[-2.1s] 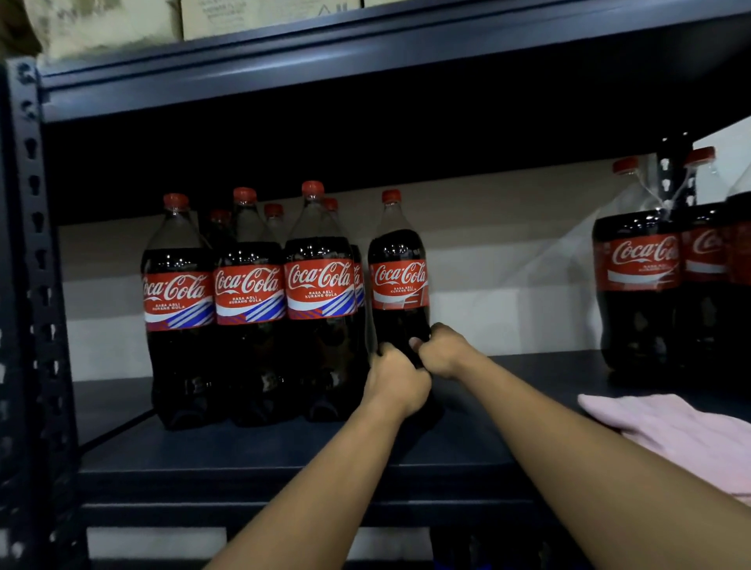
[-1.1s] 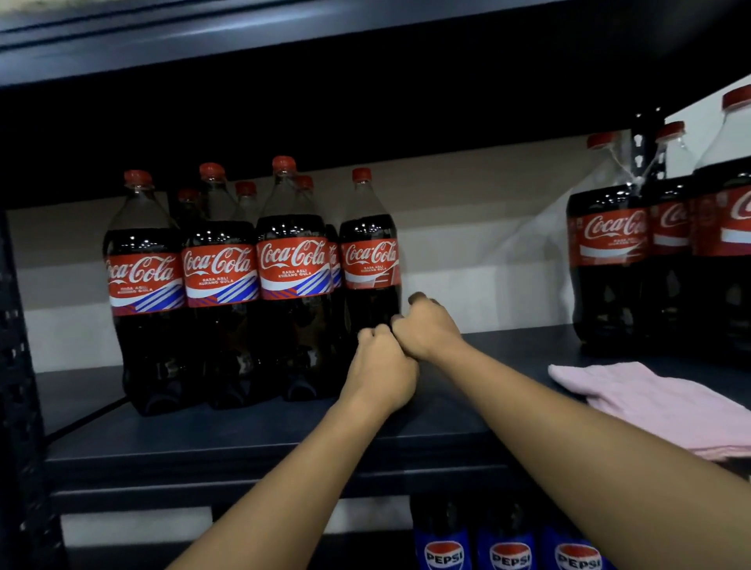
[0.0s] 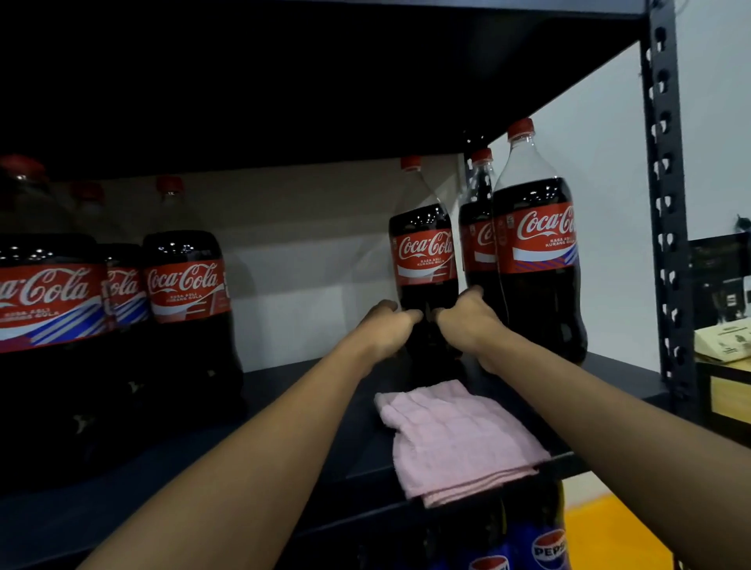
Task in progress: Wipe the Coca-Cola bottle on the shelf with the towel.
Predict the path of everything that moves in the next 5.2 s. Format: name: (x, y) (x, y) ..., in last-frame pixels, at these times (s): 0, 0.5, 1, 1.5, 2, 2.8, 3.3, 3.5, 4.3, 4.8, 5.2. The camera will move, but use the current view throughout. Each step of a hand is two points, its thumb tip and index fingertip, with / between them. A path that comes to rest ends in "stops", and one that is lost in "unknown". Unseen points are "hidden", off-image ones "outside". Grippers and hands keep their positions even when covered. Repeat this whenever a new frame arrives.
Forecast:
Coca-Cola bottle with red and white label: (426, 273) (329, 288) (227, 308) (206, 311) (203, 309) (215, 310) (233, 322) (234, 318) (222, 305) (216, 312) (189, 313)
pink towel: (458, 438) (458, 438) (458, 438) (458, 438) (440, 452) (156, 323) (150, 147) (131, 180) (228, 313) (121, 219) (114, 254)
left hand: (419, 307)/(396, 300) (329, 326)/(303, 327) (235, 385)/(206, 367) (208, 402)/(214, 371) (208, 400)/(215, 376) (142, 308)/(229, 334) (168, 290)/(245, 290) (169, 291)/(236, 292) (184, 301)/(249, 291) (156, 297)/(241, 293) (131, 297)/(208, 293)
right hand: (435, 312)/(464, 297) (340, 335)/(358, 327) (251, 373)/(288, 344) (325, 365)/(352, 362) (371, 371)/(394, 412) (154, 409)/(149, 317) (120, 130)/(138, 76) (133, 113)/(168, 119) (211, 409)/(218, 353) (127, 203)/(157, 124) (131, 278)/(123, 192)

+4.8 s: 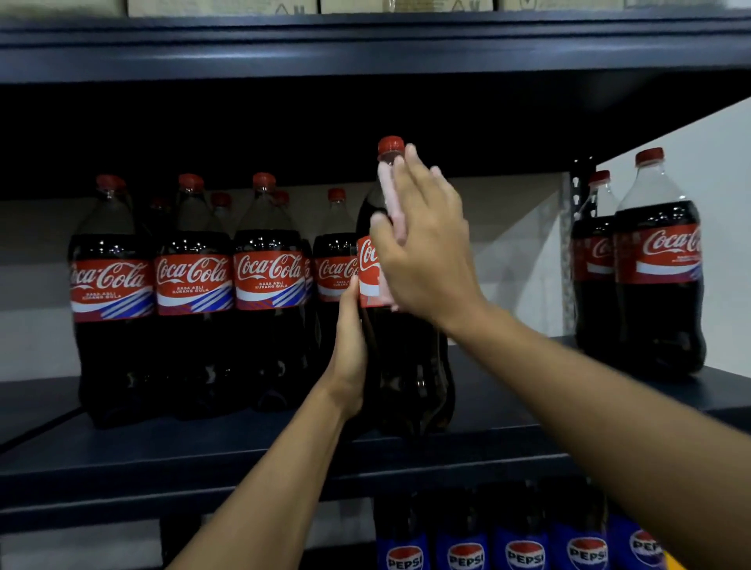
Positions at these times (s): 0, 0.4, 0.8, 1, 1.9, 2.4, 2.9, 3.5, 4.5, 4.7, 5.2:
Coca-Cola bottle with red and white label: (401, 294) (394, 291) (393, 291) (392, 291) (390, 288) stops
pink towel: (397, 223) (417, 250) (414, 337) (413, 240) (401, 310) (390, 230) (386, 310) (389, 289) (397, 296) (396, 339) (362, 213)
right hand: (380, 212)/(394, 157) (379, 263)/(377, 204) (379, 371)/(368, 314) (377, 243)/(369, 194) (371, 324)/(361, 276) (371, 247)/(366, 205) (342, 338)/(337, 280) (342, 337)/(354, 300) (367, 327)/(373, 261) (364, 377)/(361, 315) (359, 219)/(356, 172)

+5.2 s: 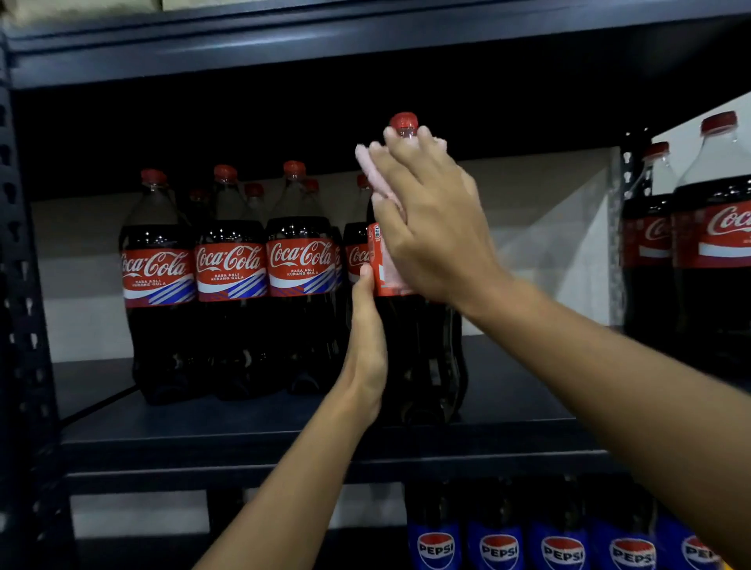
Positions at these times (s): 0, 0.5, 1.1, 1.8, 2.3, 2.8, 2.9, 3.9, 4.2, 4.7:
Coca-Cola bottle with red and white label: (414, 276) (423, 271) (499, 237) (561, 253) (511, 269) (495, 266) (496, 270) (391, 281) (375, 282) (371, 281)
pink towel: (390, 194) (437, 283) (658, 290) outside (687, 396) (671, 405) stops
left hand: (371, 268)/(419, 267) (396, 272)/(444, 268) (486, 218)/(553, 233) (567, 214)/(638, 247) (539, 246)/(533, 276) (548, 262)/(484, 273) (544, 268)/(485, 270) (389, 341)/(360, 326) (373, 346)/(350, 326) (370, 350)/(344, 324)
right hand: (388, 203)/(385, 154) (406, 305)/(405, 245) (600, 275)/(587, 215) outside/(708, 203) (608, 336)/(602, 344) (555, 340)/(544, 314) (548, 328)/(529, 298) (404, 331)/(423, 298) (387, 329)/(405, 302) (380, 328)/(401, 304)

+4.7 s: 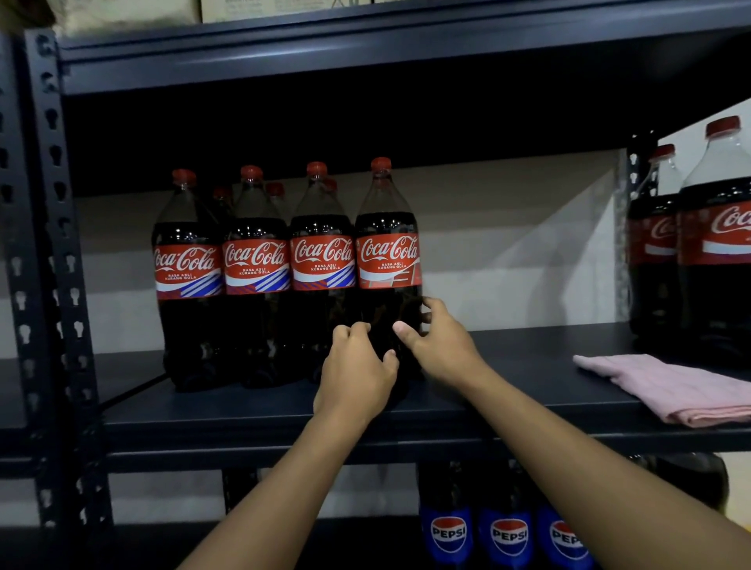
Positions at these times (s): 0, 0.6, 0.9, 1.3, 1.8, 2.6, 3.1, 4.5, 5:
Coca-Cola bottle with blue-striped label: (721, 250) (721, 250) (721, 250) (715, 252) (630, 256) (503, 264) (509, 261) (523, 273) (522, 267)
pink towel: (675, 387) (675, 387) (675, 387) (675, 387) (675, 387) (675, 387) (678, 410) (509, 119) (572, 181)
left hand: (389, 341)/(363, 317) (442, 318)/(431, 312) (614, 269)/(605, 269) (726, 280)/(691, 280) (652, 293)/(624, 290) (547, 307)/(481, 300) (558, 315)/(491, 301) (492, 246)/(535, 251) (499, 260)/(534, 249)
right hand: (398, 320)/(417, 299) (443, 306)/(455, 285) (652, 271)/(664, 242) (735, 306)/outside (641, 311)/(685, 310) (522, 325)/(568, 327) (580, 382)/(580, 378) (506, 110)/(502, 116) (522, 219)/(502, 187)

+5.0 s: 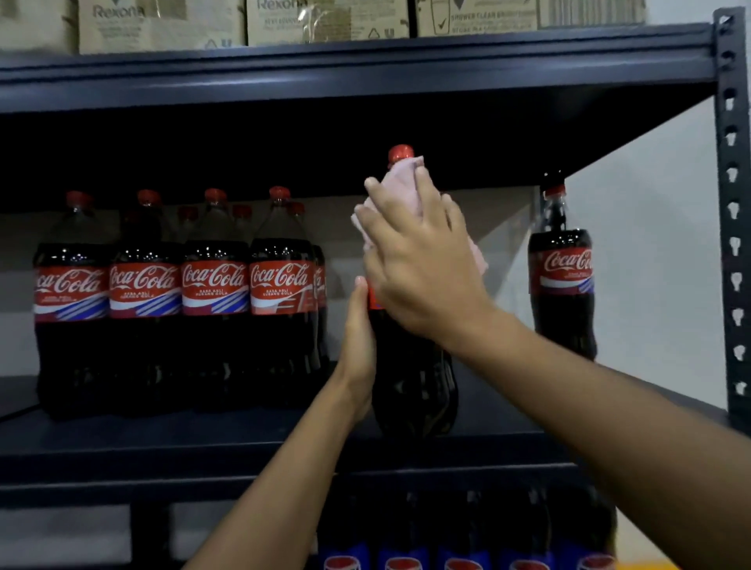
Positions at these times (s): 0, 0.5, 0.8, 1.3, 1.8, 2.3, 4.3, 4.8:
Coca-Cola bottle with blue-striped label: (411, 296) (407, 299) (405, 294) (397, 298) (399, 294) (391, 294) (383, 295) (381, 294)
pink towel: (408, 217) (412, 253) (406, 202) (395, 333) (398, 184) (391, 331) (374, 278) (371, 281)
left hand: (373, 290)/(407, 279) (362, 282)/(417, 277) (363, 275)/(413, 292) (368, 281)/(417, 297) (359, 280)/(406, 297) (354, 288)/(405, 306) (343, 290)/(400, 306) (347, 292)/(386, 288)
right hand: (373, 251)/(366, 220) (377, 274)/(390, 208) (395, 188)/(393, 151) (390, 379)/(378, 318) (387, 190)/(383, 156) (366, 367)/(370, 311) (360, 303)/(352, 253) (360, 323)/(354, 272)

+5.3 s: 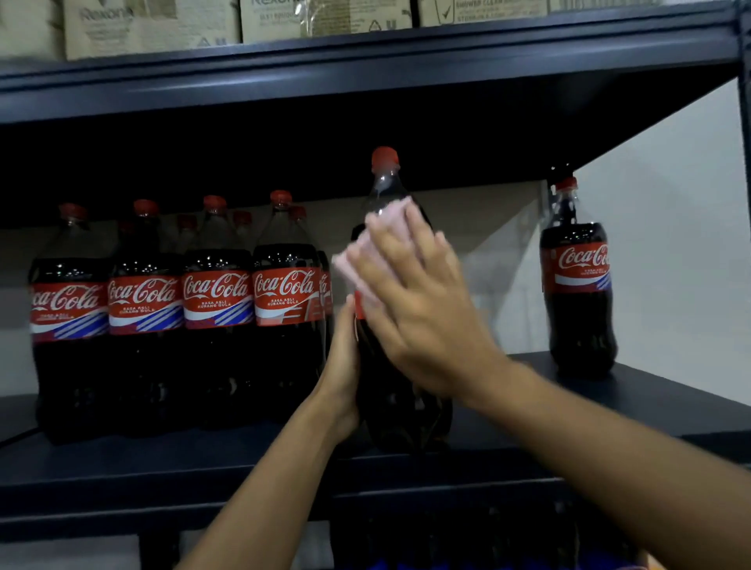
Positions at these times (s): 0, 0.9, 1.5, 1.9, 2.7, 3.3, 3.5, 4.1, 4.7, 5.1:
Coca-Cola bottle with blue-striped label: (398, 303) (425, 289) (463, 279) (451, 284) (438, 297) (389, 303) (374, 304) (363, 303) stops
pink towel: (381, 250) (459, 245) (562, 262) (548, 284) (653, 433) stops
left hand: (347, 289)/(395, 298) (398, 268)/(459, 271) (441, 252)/(523, 277) (457, 259)/(506, 293) (471, 301)/(430, 302) (395, 323)/(363, 340) (379, 324)/(358, 344) (372, 337)/(357, 350) (403, 319)/(386, 328) (534, 299)/(508, 302)
right hand: (370, 284)/(357, 234) (438, 223)/(445, 184) (532, 245)/(518, 257) (530, 265)/(511, 283) (474, 382)/(470, 356) (392, 358)/(402, 355) (380, 355)/(394, 358) (374, 348)/(387, 350) (402, 334)/(408, 329) (582, 296)/(614, 272)

